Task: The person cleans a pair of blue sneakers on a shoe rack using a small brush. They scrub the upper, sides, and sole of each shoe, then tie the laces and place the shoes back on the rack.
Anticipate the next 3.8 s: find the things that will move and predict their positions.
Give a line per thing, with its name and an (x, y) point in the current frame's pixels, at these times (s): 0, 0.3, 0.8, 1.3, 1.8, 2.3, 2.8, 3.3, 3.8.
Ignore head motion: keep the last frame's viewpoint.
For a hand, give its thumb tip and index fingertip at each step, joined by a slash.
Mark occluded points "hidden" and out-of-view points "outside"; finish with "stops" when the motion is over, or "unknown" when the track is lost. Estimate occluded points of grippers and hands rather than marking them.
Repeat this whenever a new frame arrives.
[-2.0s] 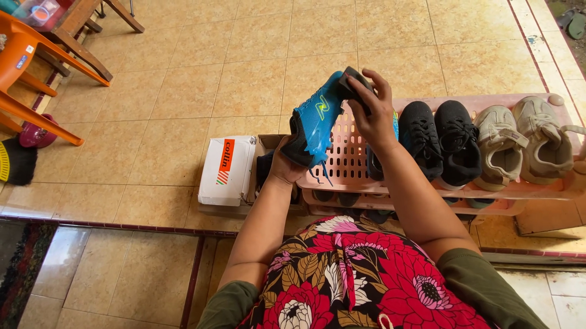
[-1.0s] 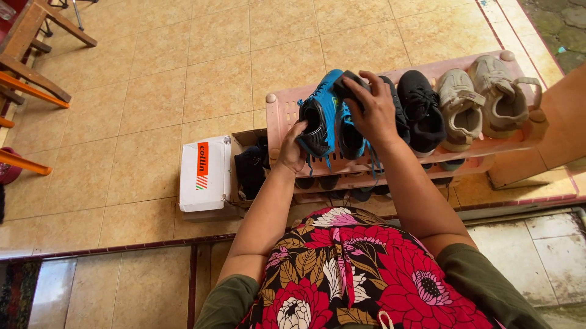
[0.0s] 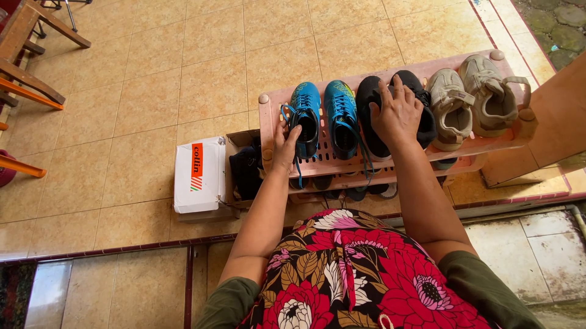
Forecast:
blue sneaker: (306, 119) (306, 123) (309, 126) (311, 128) (312, 127) (311, 128) (310, 132) stops
small black shoe brush: (397, 99) (405, 114) stops
left hand: (299, 127)/(293, 118) (301, 133)/(290, 128) (295, 134)/(293, 137) (295, 123)/(296, 124) (293, 125)/(292, 128) (281, 114)/(291, 115) (311, 141)/(321, 130) (310, 138)/(309, 132) (283, 110)/(288, 113)
right hand: (374, 106)/(382, 82) (332, 115)/(333, 105) (318, 133)/(323, 121) (316, 129)/(315, 117) (325, 115)/(320, 108) (328, 92)/(321, 83) (317, 102)/(306, 101) (327, 96)/(317, 93) (338, 90)/(328, 88)

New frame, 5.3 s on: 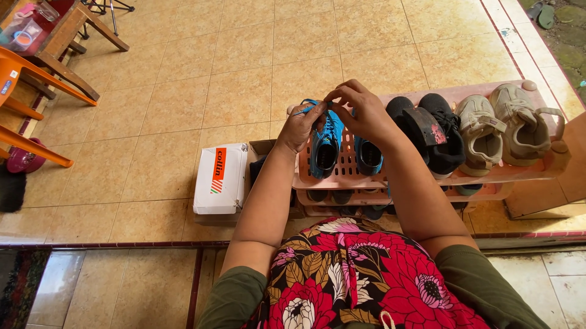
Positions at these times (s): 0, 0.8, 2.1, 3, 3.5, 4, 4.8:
left hand: (322, 104)/(329, 111) (317, 105)/(325, 105) (323, 119)/(333, 111) (284, 130)/(285, 130) (322, 140)/(317, 121) (330, 143)/(319, 136) (315, 132)/(313, 139)
right hand: (332, 109)/(328, 99) (348, 105)/(343, 108) (336, 125)/(330, 123) (388, 94)/(385, 98) (348, 137)/(351, 127) (341, 129)/(342, 124) (341, 127)/(349, 124)

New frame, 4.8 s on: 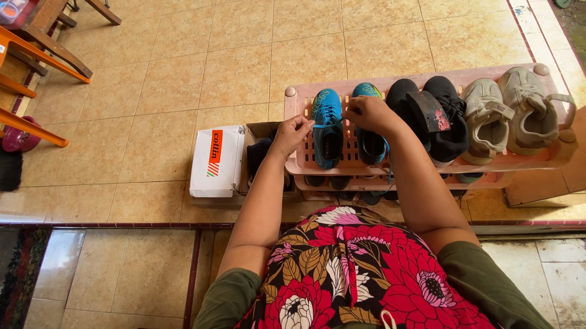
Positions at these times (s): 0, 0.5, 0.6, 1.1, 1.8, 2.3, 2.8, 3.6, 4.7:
left hand: (315, 122)/(313, 128) (317, 111)/(322, 110) (318, 111)/(321, 111) (320, 111)/(325, 109) (321, 116)/(326, 112) (323, 114)/(326, 114) (324, 109)/(323, 112) (324, 120)/(322, 120) (328, 124)/(327, 116)
right hand: (343, 116)/(351, 113) (335, 103)/(334, 110) (334, 104)/(334, 110) (337, 102)/(334, 106) (330, 116)/(328, 112) (330, 113)/(331, 103) (330, 112)/(333, 107) (329, 123)/(331, 114) (338, 119)/(339, 114)

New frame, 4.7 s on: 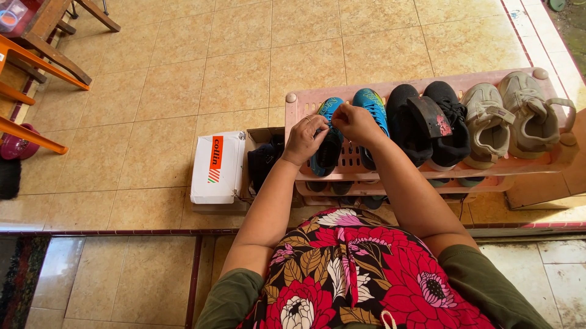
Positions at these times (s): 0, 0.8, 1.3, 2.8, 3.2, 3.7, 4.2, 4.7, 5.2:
blue sneaker: (329, 136) (326, 134) (325, 135) (329, 114) (307, 111) stops
blue sneaker: (372, 125) (372, 125) (372, 125) (372, 125) (364, 120) (337, 123) (330, 124) (344, 120) (352, 129)
left hand: (327, 129)/(326, 121) (317, 145)/(312, 144) (329, 151)/(320, 118) (323, 120)/(323, 103) (359, 136)/(361, 117) (327, 133)/(329, 123) (325, 128)/(323, 123) (332, 124)/(331, 119) (334, 130)/(331, 128)
right hand: (337, 124)/(337, 120) (354, 113)/(352, 107) (342, 126)/(337, 113) (393, 103)/(384, 91) (381, 115)/(374, 110) (351, 129)/(339, 118) (339, 134)/(337, 123) (357, 113)/(360, 114) (372, 119)/(372, 116)

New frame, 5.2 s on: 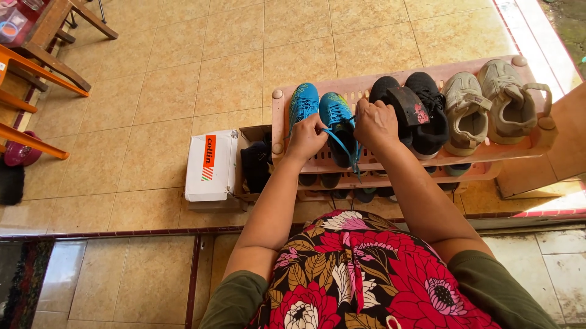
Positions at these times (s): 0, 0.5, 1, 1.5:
left hand: (325, 129)/(321, 128) (325, 127)/(323, 128) (320, 117)/(321, 118) (339, 129)/(338, 119)
right hand: (362, 118)/(362, 114) (355, 120)/(356, 117) (354, 114)/(354, 110) (348, 112)/(343, 112)

